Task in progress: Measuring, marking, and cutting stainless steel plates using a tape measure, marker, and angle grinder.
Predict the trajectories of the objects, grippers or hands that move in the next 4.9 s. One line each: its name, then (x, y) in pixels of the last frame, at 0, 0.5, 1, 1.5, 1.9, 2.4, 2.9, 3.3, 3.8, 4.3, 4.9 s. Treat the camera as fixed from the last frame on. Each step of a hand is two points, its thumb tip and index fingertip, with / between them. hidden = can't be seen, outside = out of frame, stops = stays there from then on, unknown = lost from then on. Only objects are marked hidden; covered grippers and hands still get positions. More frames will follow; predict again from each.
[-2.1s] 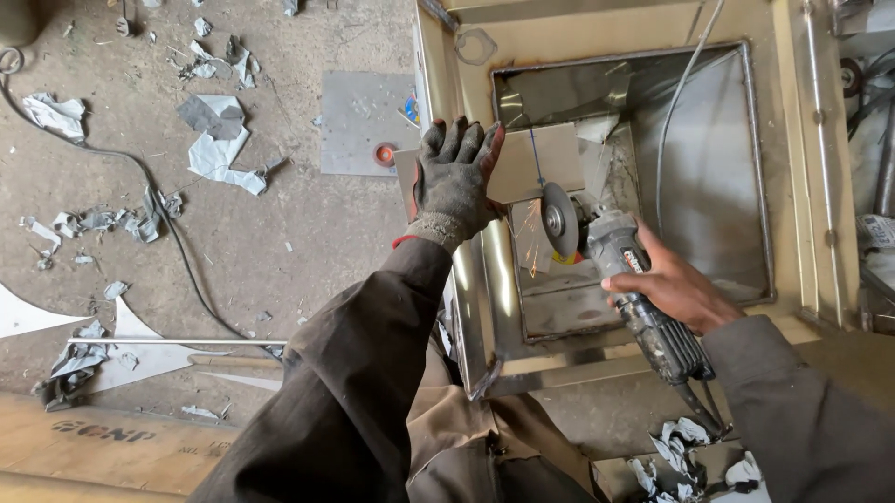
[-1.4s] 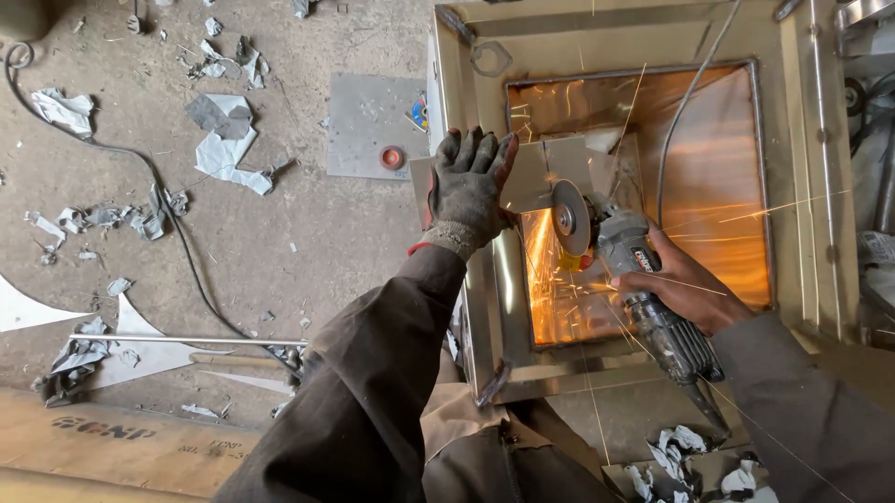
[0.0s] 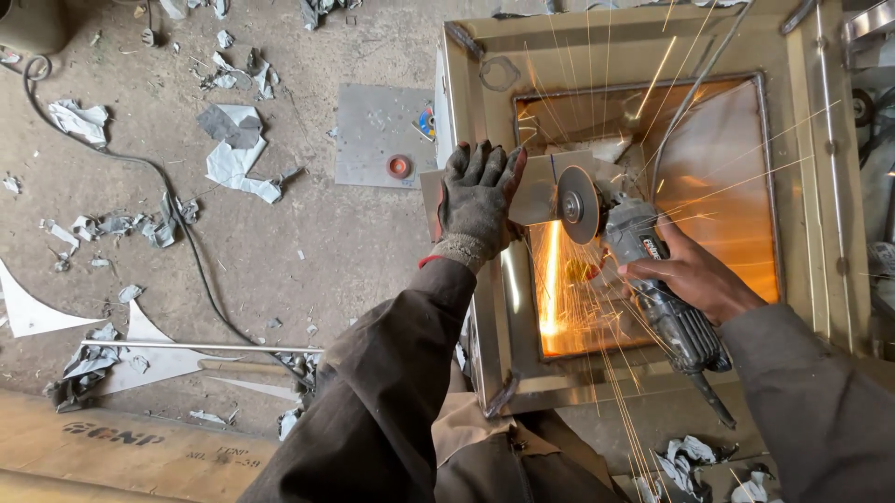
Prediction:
angle grinder: (649, 270) (645, 263) (645, 252) (644, 245) (643, 236) (640, 245) (642, 237) (637, 239) (635, 229) (633, 234) (633, 205)
right hand: (624, 266)/(632, 212) (620, 259)/(633, 203) (618, 251)/(622, 197) (619, 244)/(628, 190) (617, 235)/(627, 188) (614, 245)/(620, 188) (614, 234)/(632, 186) (612, 240)/(629, 183) (614, 226)/(639, 178) (626, 233)/(649, 187) (614, 216)/(647, 169)

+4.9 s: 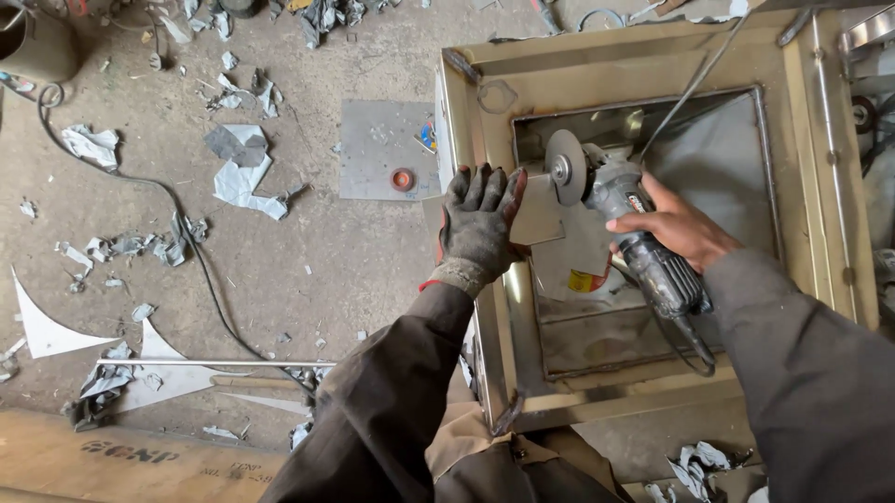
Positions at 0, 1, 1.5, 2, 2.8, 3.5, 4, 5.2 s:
angle grinder: (632, 224) (703, 280) (731, 294) (715, 280) (711, 276) (727, 270) (741, 265) (791, 286)
small steel plate with folded edge: (495, 215) (516, 249) (534, 216) (542, 210) (550, 214) (567, 223) (560, 224) (544, 228)
left hand: (526, 254)/(521, 170) (527, 243)/(481, 226) (509, 228)/(524, 219) (504, 205)/(522, 210) (518, 210)/(532, 205) (559, 207)/(540, 202) (519, 218)/(544, 220) (516, 227)/(525, 229)
right hand: (613, 236)/(646, 187) (693, 292)/(690, 233) (727, 313)/(709, 226) (712, 301)/(684, 220) (708, 297)/(683, 216) (722, 296)/(695, 209) (736, 289)/(698, 203) (779, 306)/(754, 204)

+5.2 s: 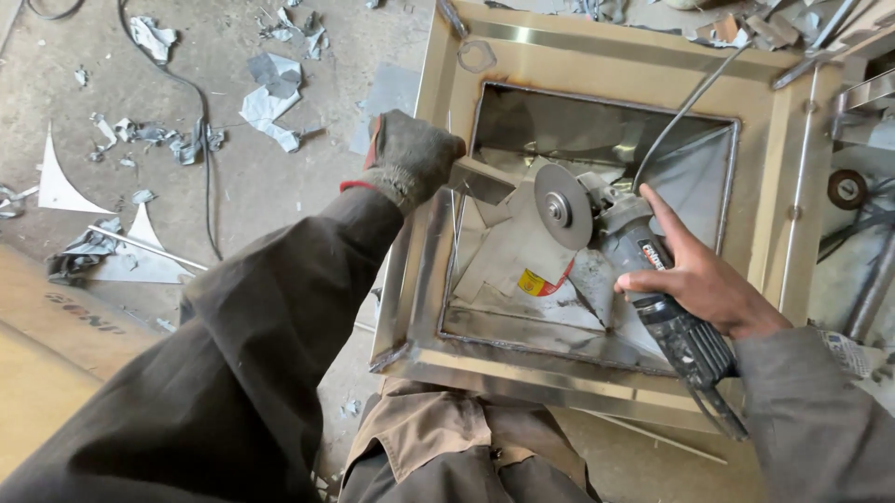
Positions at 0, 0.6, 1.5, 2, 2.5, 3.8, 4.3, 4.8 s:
angle grinder: (645, 268) (613, 251) (607, 240) (611, 221) (602, 212) (587, 240) (555, 231) (603, 280)
small steel plate with folded edge: (459, 172) (443, 175) (444, 175) (445, 178) (439, 179) (435, 201) (435, 213) (441, 196)
left hand: (430, 161)/(441, 167) (436, 198)/(448, 200) (438, 189)/(452, 187) (431, 190)/(447, 186) (430, 187)/(447, 182) (416, 222)/(430, 221) (433, 241)/(438, 209) (454, 197)/(432, 212)
right hand: (621, 279)/(639, 183) (581, 256)/(606, 165) (572, 240)/(604, 155) (567, 214)/(602, 134) (565, 210)/(598, 129) (618, 277)/(582, 195) (581, 263)/(560, 185) (574, 291)/(603, 218)

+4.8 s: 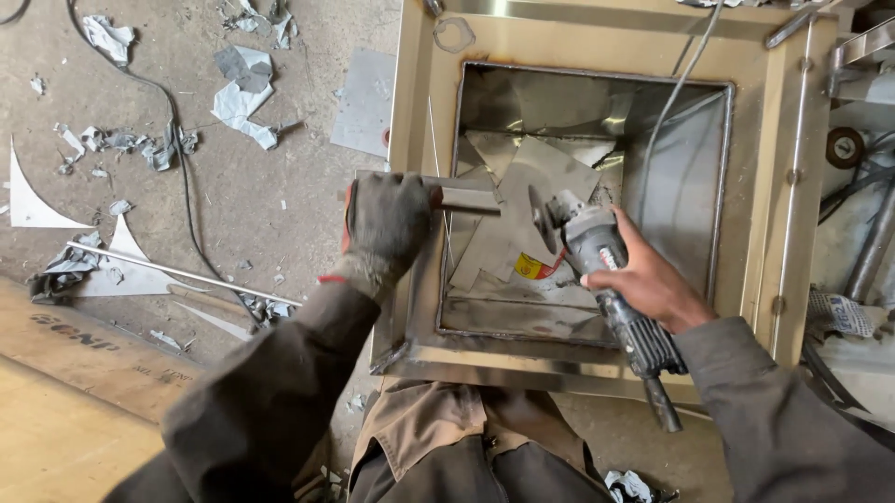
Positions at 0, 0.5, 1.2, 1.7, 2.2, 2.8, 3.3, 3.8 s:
angle grinder: (607, 272) (594, 254) (602, 250) (596, 263) (589, 261) (603, 276) (594, 258) (592, 255)
small steel plate with folded edge: (431, 196) (433, 202) (437, 184) (446, 189) (445, 192) (422, 208) (425, 227) (431, 220)
left hand: (444, 196)/(422, 213) (418, 206)/(427, 206) (445, 179)/(427, 187) (446, 163)/(436, 171) (432, 173)/(434, 184) (412, 223)/(410, 225) (421, 243)/(425, 221) (418, 192)/(410, 169)
right hand: (578, 287)/(602, 206) (577, 269)/(574, 184) (589, 267)/(579, 187) (586, 276)/(571, 203) (582, 277)/(557, 205) (593, 295)/(586, 217) (569, 272)/(575, 183) (567, 259)/(581, 168)

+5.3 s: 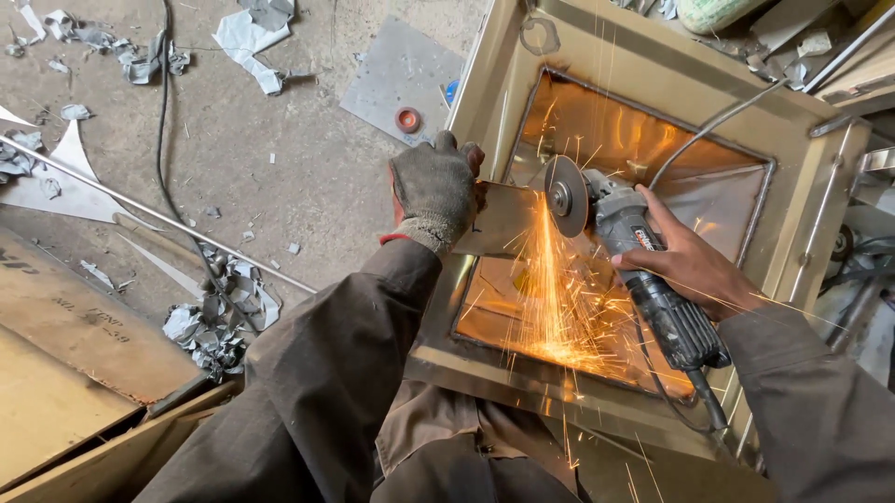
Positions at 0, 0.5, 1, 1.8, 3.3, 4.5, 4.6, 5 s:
angle grinder: (640, 263) (639, 261) (636, 263) (678, 275) (606, 249) (604, 237) (602, 236) (654, 269)
small steel plate with folded edge: (475, 217) (476, 216) (483, 216) (466, 234) (469, 217) stops
left hand: (480, 190)/(468, 162) (477, 181)/(469, 163) (482, 180)/(465, 178) (427, 234)/(379, 197) (463, 185)/(447, 152) (469, 189)/(447, 164) stops
right hand: (613, 257)/(639, 183) (613, 256)/(638, 181) (620, 254)/(645, 190) (660, 265)/(693, 195) (610, 298)/(629, 214) (608, 278)/(626, 198) (612, 279)/(632, 198) (634, 266)/(655, 186)

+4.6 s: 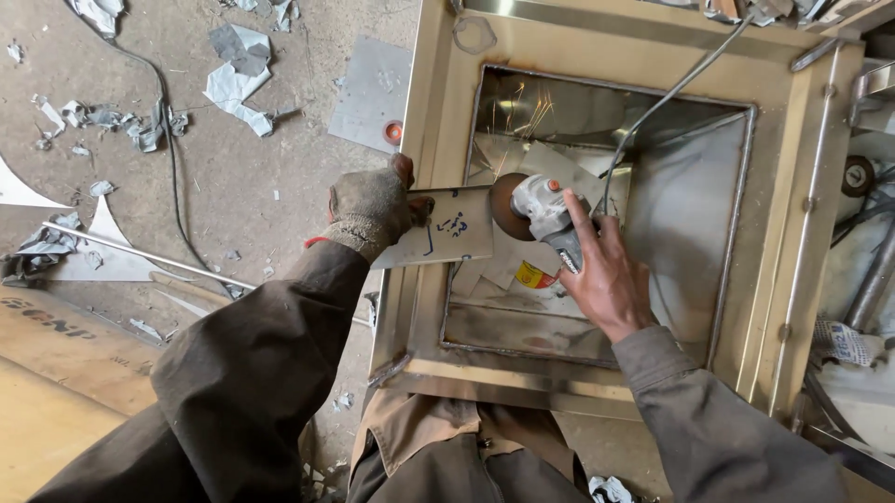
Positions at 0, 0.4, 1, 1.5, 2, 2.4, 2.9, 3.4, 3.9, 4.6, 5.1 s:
angle grinder: (555, 228) (606, 255) (582, 248) (572, 238) (567, 235) (569, 233) (596, 272) (607, 317) (595, 273) stops
small steel plate with folded edge: (431, 226) (425, 229) (424, 228) (422, 229) (419, 229) (424, 229) (427, 229) (435, 223) (434, 202) stops
left hand: (427, 201)/(402, 182) (429, 201)/(400, 185) (425, 204)/(397, 183) (422, 205)/(396, 177) (421, 203)/(393, 176) (424, 205)/(396, 179) (411, 202)/(392, 192) (446, 243)/(411, 173) (439, 243)/(433, 178) (432, 223)/(442, 177) (433, 218)/(447, 186)
right hand: (575, 269)/(574, 186) (580, 256)/(597, 169) (549, 251)/(568, 165) (537, 243)/(558, 159) (533, 241)/(554, 150) (538, 241)/(557, 152) (567, 278)/(603, 183) (562, 323)/(602, 248) (567, 288)/(605, 191) (573, 286)/(586, 182) (576, 291)/(583, 187)

